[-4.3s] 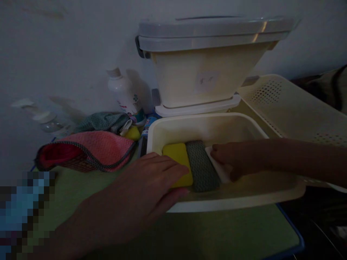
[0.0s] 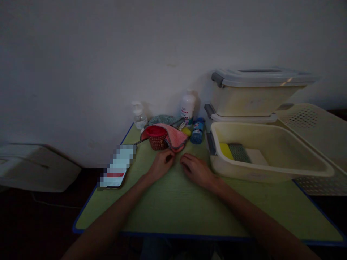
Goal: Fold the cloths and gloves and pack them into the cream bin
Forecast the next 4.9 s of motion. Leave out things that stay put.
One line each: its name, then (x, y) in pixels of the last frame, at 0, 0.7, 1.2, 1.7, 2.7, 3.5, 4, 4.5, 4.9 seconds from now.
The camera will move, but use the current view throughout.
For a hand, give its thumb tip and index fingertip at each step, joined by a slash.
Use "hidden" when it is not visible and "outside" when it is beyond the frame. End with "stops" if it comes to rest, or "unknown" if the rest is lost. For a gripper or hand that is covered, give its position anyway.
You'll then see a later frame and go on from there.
pink cloth: (173, 137) (175, 138) (176, 139) (180, 150) (180, 170) (180, 146) (178, 144) (172, 146) (172, 151)
blue-labelled clear bottle: (198, 131) (198, 131) (198, 131) (198, 131) (198, 131) (198, 131) (201, 132) (198, 138) (198, 137)
yellow sponge: (187, 132) (187, 132) (187, 132) (188, 135) (180, 149) (175, 134) (176, 137) stops
left hand: (173, 157)/(176, 159) (174, 159)/(173, 141) (178, 161)/(181, 156) (182, 166)/(179, 154) (179, 168)/(179, 165) (192, 138)/(197, 131) (201, 144)/(203, 139) (190, 155)/(196, 143) (176, 163)/(182, 156)
right hand: (184, 165)/(181, 167) (186, 166)/(182, 170) (187, 166)/(180, 161) (185, 167)/(178, 151) (189, 164)/(182, 160) (187, 169)/(180, 167) (187, 171)/(182, 171) (190, 168)/(185, 169) (188, 159)/(186, 144)

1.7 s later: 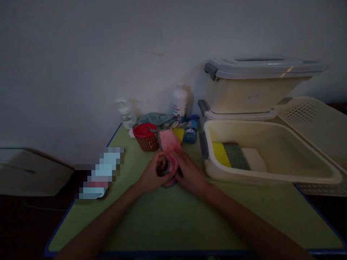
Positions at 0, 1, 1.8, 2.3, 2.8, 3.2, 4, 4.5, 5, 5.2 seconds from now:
pink cloth: (170, 153) (170, 175) (170, 147) (168, 145) (162, 148) (161, 153) (180, 131) stops
blue-labelled clear bottle: (191, 130) (191, 130) (191, 130) (194, 131) (190, 138) (190, 137) (183, 148) (168, 169) (166, 177) (164, 177)
yellow sponge: (179, 135) (170, 151) (166, 134) (167, 138) stops
left hand: (173, 170)/(169, 157) (170, 172)/(169, 169) (183, 138)/(190, 131) (194, 144)/(197, 139) (181, 157)/(188, 144) (166, 166)/(173, 158) (164, 150)/(170, 147) (161, 152)/(164, 153) (161, 155)/(162, 159) (163, 156)/(162, 165)
right hand: (176, 170)/(169, 154) (180, 168)/(172, 164) (178, 172)/(171, 171) (178, 175)/(172, 176) (180, 173)/(174, 176) (180, 161)/(178, 144) (175, 174)/(167, 162) (164, 201)/(152, 196) (179, 170)/(176, 170) (178, 174)/(176, 174)

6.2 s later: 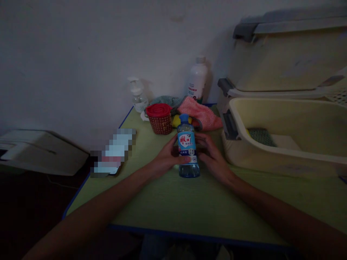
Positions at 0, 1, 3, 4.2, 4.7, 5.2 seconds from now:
left hand: (194, 161)/(188, 136) (195, 159)/(183, 133) (189, 153)/(179, 134) (189, 169)/(190, 134) (190, 167)/(188, 138) (193, 157)/(191, 137)
right hand: (196, 155)/(193, 138) (183, 176)/(186, 130) (183, 167)/(182, 134) (183, 165)/(189, 137) stops

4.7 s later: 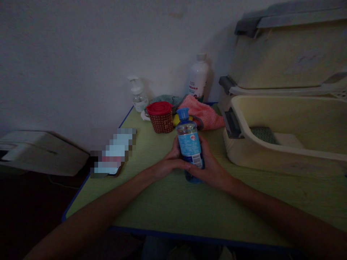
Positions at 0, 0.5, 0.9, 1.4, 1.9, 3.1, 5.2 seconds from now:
blue-labelled clear bottle: (190, 145) (190, 145) (192, 144) (192, 144) (189, 142) (175, 149) (240, 97)
left hand: (191, 165)/(189, 136) (194, 155)/(192, 135) (193, 157)/(191, 134) (193, 163)/(194, 134) (186, 147)/(189, 134) (164, 123)/(170, 128) (170, 59)/(165, 59)
right hand: (184, 164)/(190, 135) (184, 165)/(189, 133) (184, 164)/(194, 129) (185, 164)/(193, 129) (189, 162)/(192, 125) (179, 176)/(181, 143) (303, 136)/(278, 77)

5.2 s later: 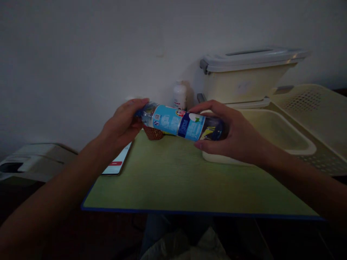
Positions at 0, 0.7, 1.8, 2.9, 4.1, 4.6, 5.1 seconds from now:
blue-labelled clear bottle: (180, 123) (238, 125) (236, 131) (232, 141) stops
left hand: (148, 100)/(143, 105) (202, 119)/(207, 114) (212, 133)/(215, 132) (212, 139)/(219, 136) (213, 142)/(221, 137) stops
right hand: (194, 142)/(189, 116) (266, 135)/(251, 120) (256, 132)/(252, 129) (253, 148)/(242, 139) (250, 149)/(236, 137) stops

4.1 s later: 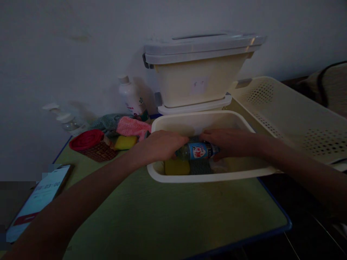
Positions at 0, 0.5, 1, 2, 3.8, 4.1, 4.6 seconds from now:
white bin lid with grey handle: (203, 44) (203, 44) (203, 44) (203, 44) outside outside hidden
left hand: (174, 156)/(184, 147) (173, 155)/(185, 145) (174, 154)/(185, 146) (175, 157)/(186, 139) outside unknown
right hand: (215, 157)/(200, 144) (214, 155)/(199, 145) (214, 156)/(199, 144) (219, 156)/(198, 138) outside unknown

